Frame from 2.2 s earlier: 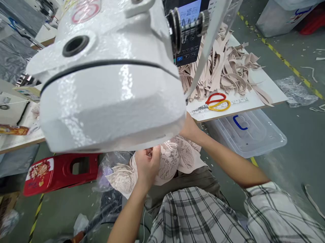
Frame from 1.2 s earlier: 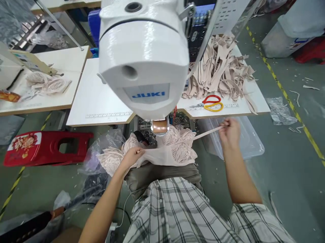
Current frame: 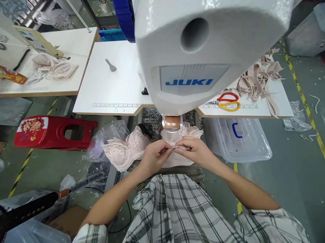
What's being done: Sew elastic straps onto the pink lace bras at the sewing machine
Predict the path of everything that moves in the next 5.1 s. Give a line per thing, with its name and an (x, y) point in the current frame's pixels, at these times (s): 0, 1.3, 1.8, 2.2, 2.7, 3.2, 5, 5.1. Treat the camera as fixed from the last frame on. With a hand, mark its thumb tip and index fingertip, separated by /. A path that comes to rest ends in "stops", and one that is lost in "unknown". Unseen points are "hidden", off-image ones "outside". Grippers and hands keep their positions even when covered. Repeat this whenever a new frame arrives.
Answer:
pink lace bra: (180, 148) (185, 139) (185, 137) (185, 147) (184, 147) (185, 146) (182, 140) (183, 138)
pink elastic strap: (174, 147) (171, 146) (174, 146) (178, 134) (185, 134) (185, 137) (179, 124) hidden
left hand: (172, 148)/(172, 152) (171, 144)/(170, 145) (171, 140)/(172, 145) (172, 138)/(175, 140) (175, 137)/(178, 139) (177, 136)/(173, 143) (164, 129)/(171, 123) (164, 128)/(172, 123)
right hand: (174, 150)/(174, 151) (172, 148)/(169, 151) (176, 146)/(170, 150) (183, 131)/(179, 135) (181, 137)/(176, 141) (179, 140)/(176, 142) (181, 123)/(176, 119) (181, 121)/(177, 123)

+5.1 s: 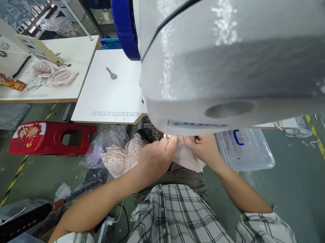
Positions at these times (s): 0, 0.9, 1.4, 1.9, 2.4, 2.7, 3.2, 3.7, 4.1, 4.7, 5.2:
pink lace bra: (186, 155) (191, 151) (191, 151) (186, 149) (168, 176) (156, 167) (168, 156) (173, 158) (181, 160) (171, 162) (171, 164)
red and yellow scissors: (232, 116) (232, 116) (232, 116) (232, 116) (232, 116) (232, 116) (232, 116) (232, 116) (225, 112) (213, 165) (182, 166)
pink elastic strap: hidden hidden hidden hidden (152, 153) (134, 149) (151, 152) (159, 157) (161, 150) (159, 156) (158, 155)
left hand: (166, 144)/(174, 139) (168, 142)/(172, 141) (169, 143)/(173, 138) (164, 144)/(161, 141) (147, 158)/(151, 165) (126, 158)/(131, 163) (149, 149)/(152, 155) (157, 152)/(159, 159) (161, 151)/(159, 161) (158, 150)/(163, 156) (155, 150)/(160, 155)
right hand: (184, 135)/(179, 137) (182, 129)/(175, 125) (185, 130)/(176, 121) (184, 133)/(184, 120) (157, 175)/(159, 175) (134, 146)/(136, 147) (155, 159)/(155, 159) (160, 155)/(157, 157) (229, 117)/(219, 109) (214, 167)/(212, 158) (183, 169)/(183, 160)

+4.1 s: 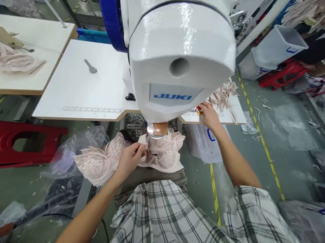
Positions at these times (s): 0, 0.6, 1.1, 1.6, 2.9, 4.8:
pink lace bra: (164, 151) (154, 152) (154, 154) (154, 153) (155, 150) (168, 138)
red and yellow scissors: (199, 110) (193, 152) (168, 155) (163, 153) (180, 150) hidden
pink elastic strap: (144, 144) (143, 148) (142, 148) (143, 147) (134, 131) hidden
left hand: (144, 144)/(143, 154) (142, 142)/(146, 148) (139, 142)/(144, 148) (141, 146)/(144, 152) (134, 139)/(137, 139) (156, 130)/(155, 132)
right hand: (202, 114)/(195, 108) (190, 155)/(189, 148) (165, 159)/(165, 151) (161, 158)/(159, 151) (177, 152)/(177, 147) (164, 114)/(172, 115)

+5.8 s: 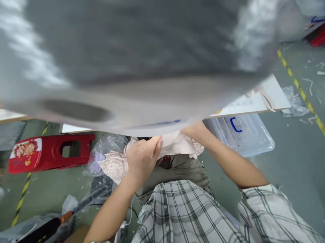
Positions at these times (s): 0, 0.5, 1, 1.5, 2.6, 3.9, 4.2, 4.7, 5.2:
pink lace bra: (178, 144) (176, 144) (178, 145) (175, 146) (176, 160) (187, 152) (191, 173) (184, 171) (173, 168)
pink elastic strap: hidden hidden hidden hidden hidden hidden (199, 81) (196, 90) hidden
left hand: (160, 139)/(160, 138) (156, 139)/(157, 135) (162, 139)/(163, 136) (157, 139)/(161, 136) (169, 178)/(170, 177) (180, 160)/(174, 149) (194, 177)/(181, 177) (181, 164)/(172, 170) (169, 161)/(158, 170)

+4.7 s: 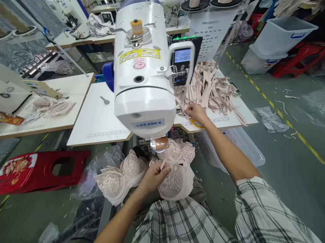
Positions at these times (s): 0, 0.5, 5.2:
pink lace bra: (175, 172) (166, 170) (170, 153)
left hand: (172, 165)/(166, 174) (163, 163)/(153, 172) (155, 150)/(158, 144)
right hand: (185, 111)/(187, 113) (181, 115)/(184, 119) (162, 126)/(162, 127)

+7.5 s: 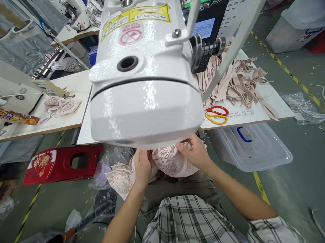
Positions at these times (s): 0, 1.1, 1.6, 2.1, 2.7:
pink lace bra: (174, 159) (200, 179) (180, 176) (181, 167) (180, 173)
pink elastic strap: hidden (183, 160) (120, 165) (109, 163) (172, 173)
left hand: (146, 143)/(152, 147) (169, 162)/(177, 166) (87, 146)/(87, 160) (79, 152)/(86, 153) (170, 173)/(170, 181)
right hand: (175, 143)/(177, 139) (189, 164)/(185, 164) (188, 176)/(190, 180) (200, 166)/(202, 163) (172, 169)/(170, 169)

